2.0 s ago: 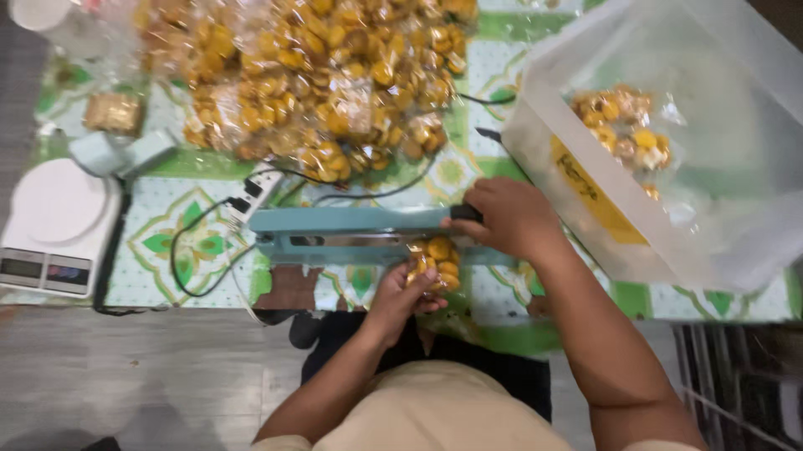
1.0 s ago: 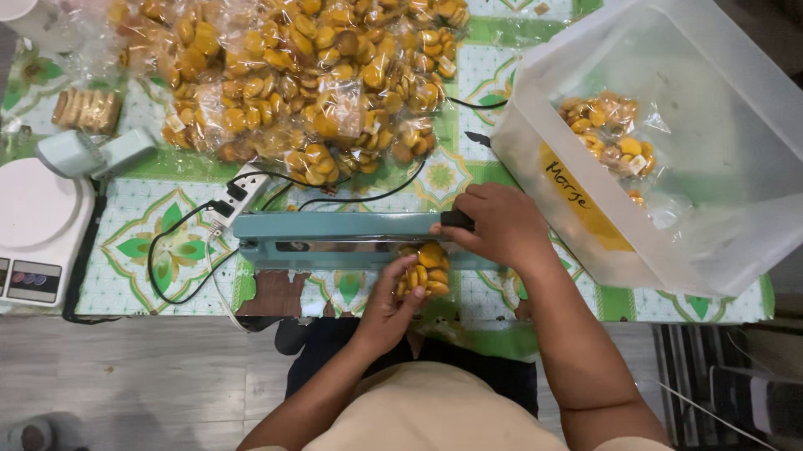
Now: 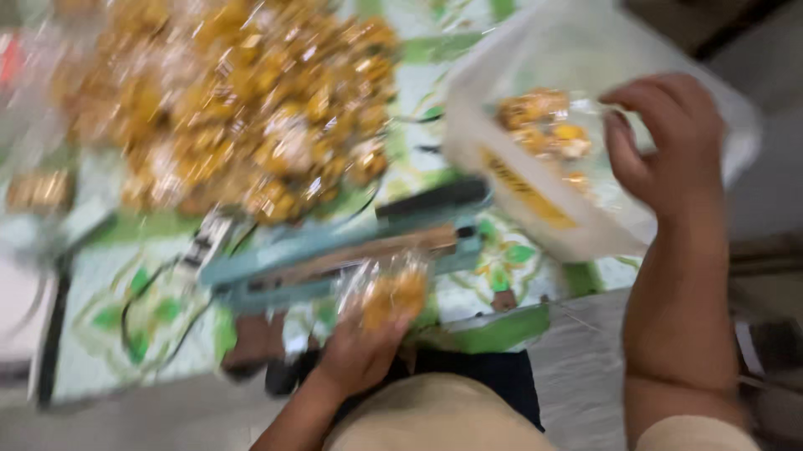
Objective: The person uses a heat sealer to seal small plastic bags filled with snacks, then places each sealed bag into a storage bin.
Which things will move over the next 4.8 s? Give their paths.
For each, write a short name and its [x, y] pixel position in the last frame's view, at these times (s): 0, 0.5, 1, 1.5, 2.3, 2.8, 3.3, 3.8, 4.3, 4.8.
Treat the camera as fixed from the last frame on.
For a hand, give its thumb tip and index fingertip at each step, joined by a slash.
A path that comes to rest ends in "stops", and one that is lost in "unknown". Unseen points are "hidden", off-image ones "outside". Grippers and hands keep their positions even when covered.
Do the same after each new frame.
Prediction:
teal heat sealer with hinged arm: [349, 244] [349, 244] [349, 244] [349, 244] [349, 244] [349, 244] [336, 239] [334, 246] stops
small clear bag of yellow snacks: hidden hidden [608, 161] [423, 300] [408, 314] [393, 274] [391, 279] stops
left hand: [395, 318]/[393, 294] [308, 190]/[299, 153] [407, 301]/[395, 254] [447, 323]/[434, 263] [418, 342]/[424, 299] [397, 292]/[399, 271] [381, 284]/[394, 273] [388, 295]/[376, 276] [398, 301]/[390, 271] [399, 297]/[397, 268]
right hand: [606, 137]/[605, 117] [605, 163]/[602, 165] [695, 156]/[701, 152] [449, 289]/[450, 255] [465, 311]/[458, 294] [408, 234]/[411, 228] [392, 227]/[419, 202] [396, 241]/[425, 222] stops

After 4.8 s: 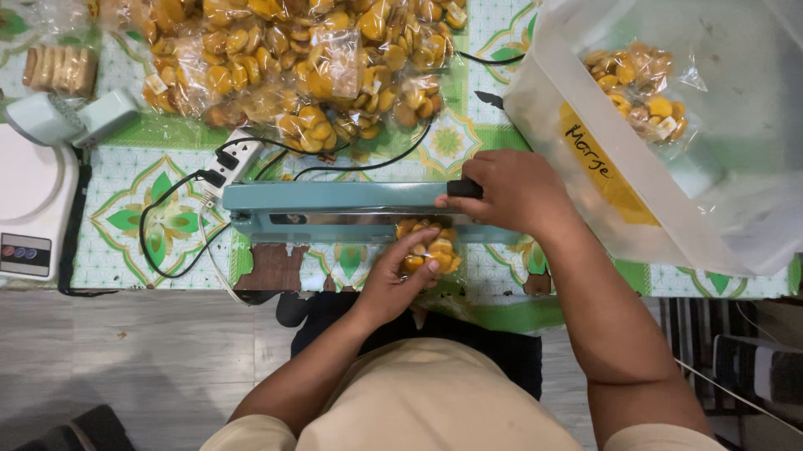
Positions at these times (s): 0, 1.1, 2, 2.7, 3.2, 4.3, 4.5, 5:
teal heat sealer with hinged arm: [373, 200] [386, 182] stops
small clear bag of yellow snacks: [427, 247] outside hidden hidden hidden hidden hidden hidden
small clear bag of yellow snacks: hidden hidden [735, 130] [454, 288] [438, 279] [420, 279] [430, 274] [428, 236]
left hand: [435, 265]/[437, 233] [337, 166]/[299, 96] [448, 312]/[451, 257] [468, 307]/[475, 251] [439, 298]/[449, 240] [389, 257]/[427, 254] [393, 254]/[433, 241] [421, 252]/[430, 250]
right hand: [443, 205]/[481, 190] [651, 111]/[649, 88] [794, 137]/[792, 128] [463, 304]/[459, 283] [465, 262]/[465, 256] [470, 284]/[467, 250] [452, 235]/[455, 232] [586, 103]/[571, 99]

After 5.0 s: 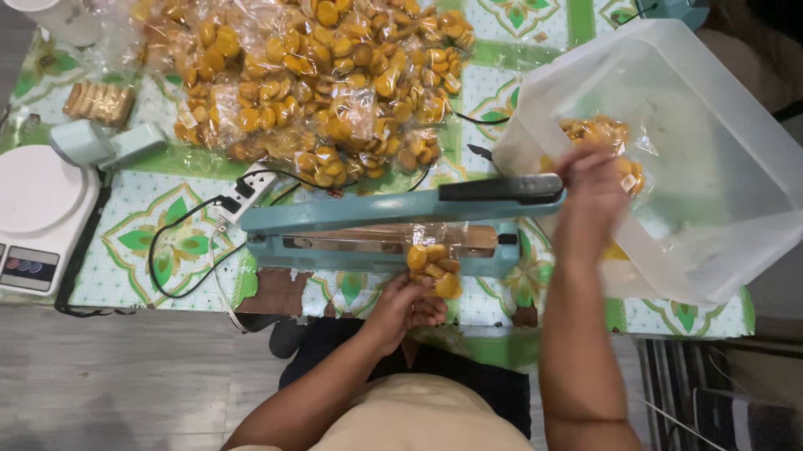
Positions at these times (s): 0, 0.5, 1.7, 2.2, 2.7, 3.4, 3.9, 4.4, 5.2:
teal heat sealer with hinged arm: [391, 217] [379, 231] [374, 234] [376, 229] [401, 215] stops
small clear bag of yellow snacks: [433, 267] [427, 270] [428, 272] [426, 273] [335, 75] hidden hidden hidden hidden
small clear bag of yellow snacks: hidden [613, 136] [613, 136] [613, 136] [613, 136] [643, 154] [502, 353] [445, 300] [416, 286]
left hand: [427, 281]/[433, 281] [420, 277]/[433, 284] [437, 295]/[435, 260] [434, 288]/[432, 260] [361, 190]/[345, 154] [390, 185]/[370, 144] [476, 373]/[518, 294] [444, 323]/[456, 287] [417, 295]/[414, 263]
right hand: [571, 153]/[559, 150] [430, 229]/[464, 220] [431, 233]/[466, 225] [435, 225]/[458, 199] [655, 146]/[652, 133] [678, 159]/[672, 141] [573, 349]/[573, 338] [493, 314]/[471, 278] [425, 306]/[428, 289]

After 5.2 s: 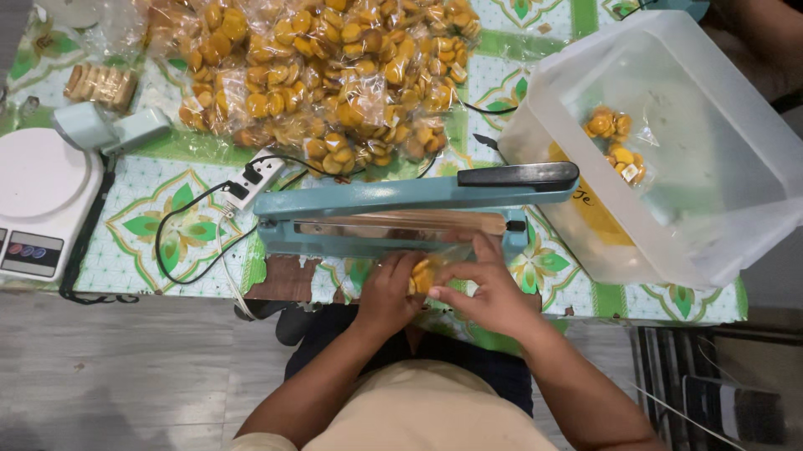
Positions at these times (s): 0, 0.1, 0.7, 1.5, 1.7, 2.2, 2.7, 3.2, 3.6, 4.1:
teal heat sealer with hinged arm: [408, 203] [408, 203] [408, 203] [400, 213] [393, 221] [390, 223] [388, 224] [387, 223] [391, 219] [405, 208]
small clear bag of yellow snacks: [423, 277] [422, 276] [429, 287] [430, 266] [431, 268] [428, 266] [429, 267] [430, 267] [429, 265] [319, 128]
left hand: [423, 286]/[420, 253] [422, 287]/[420, 255] [438, 307]/[440, 278] [407, 249]/[433, 262] [424, 267]/[433, 267] [433, 286]/[405, 246] [438, 288]/[431, 257] [436, 282]/[432, 251] [434, 276]/[429, 249] [376, 209]/[350, 165]
right hand: [434, 295]/[437, 279] [437, 296]/[439, 283] [478, 290]/[481, 263] [516, 207]/[523, 194] [502, 218]/[506, 211] [494, 220]/[506, 215] [495, 219]/[505, 215] [495, 219]/[505, 216] [504, 215]/[516, 206] [742, 148]/[756, 128]

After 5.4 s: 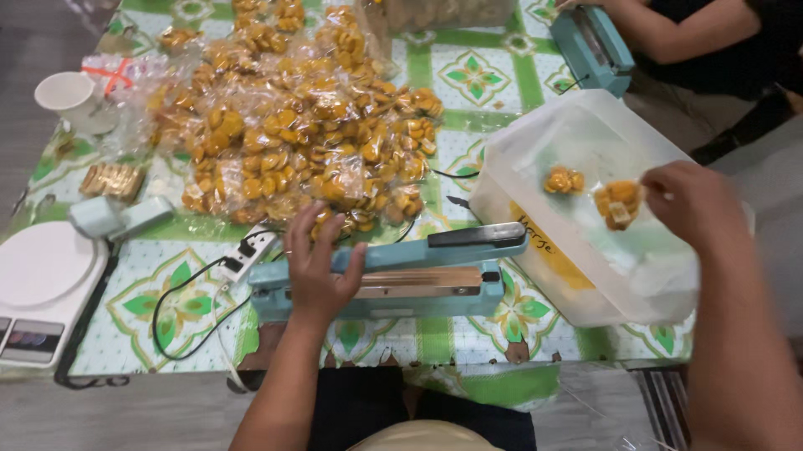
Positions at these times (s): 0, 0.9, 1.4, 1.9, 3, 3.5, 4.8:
teal heat sealer with hinged arm: [383, 264] [383, 264] [383, 264] [383, 264] [383, 264] [367, 278] [368, 283]
small clear snack bag with white label: [619, 203] [420, 355] [418, 338] [422, 332] [410, 317] stops
left hand: [360, 246]/[341, 218] [428, 390]/[427, 335] [433, 362]/[428, 324] [411, 332]/[417, 320] [410, 319]/[417, 315] [406, 317]/[415, 318] [420, 334]/[415, 303]
right hand: [649, 191]/[646, 184] [454, 388]/[430, 382] [443, 340]/[440, 302] [439, 314]/[440, 312] [487, 239]/[488, 230] [466, 268]/[476, 261] [460, 273]/[474, 268]

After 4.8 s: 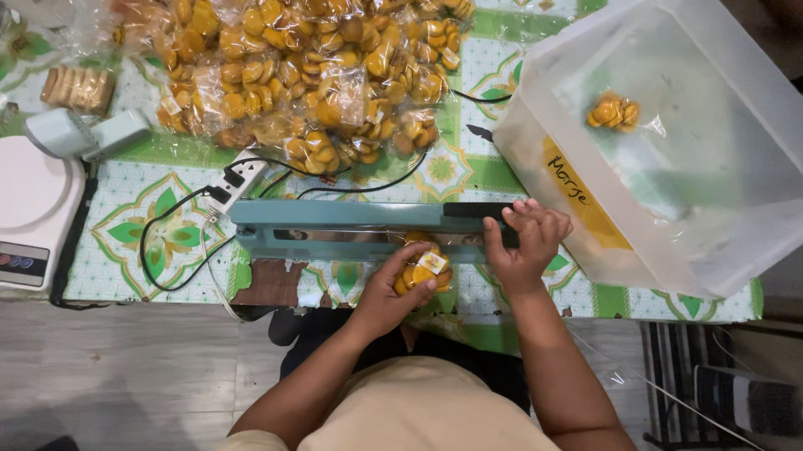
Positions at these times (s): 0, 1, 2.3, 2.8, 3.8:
teal heat sealer with hinged arm: [380, 219] [395, 206] stops
small clear snack bag with white label: [423, 267] [369, 226] hidden hidden hidden
small clear bag of yellow snacks: [612, 113] [612, 113] [689, 236] [442, 304] [425, 288]
left hand: [433, 284]/[431, 249] [405, 268]/[384, 212] [420, 292]/[443, 215] [461, 342]/[481, 284] [432, 320]/[436, 260]
right hand: [487, 219]/[504, 216] [779, 109]/outside [750, 291]/[758, 287] [483, 333]/[455, 308] [478, 295]/[455, 284]

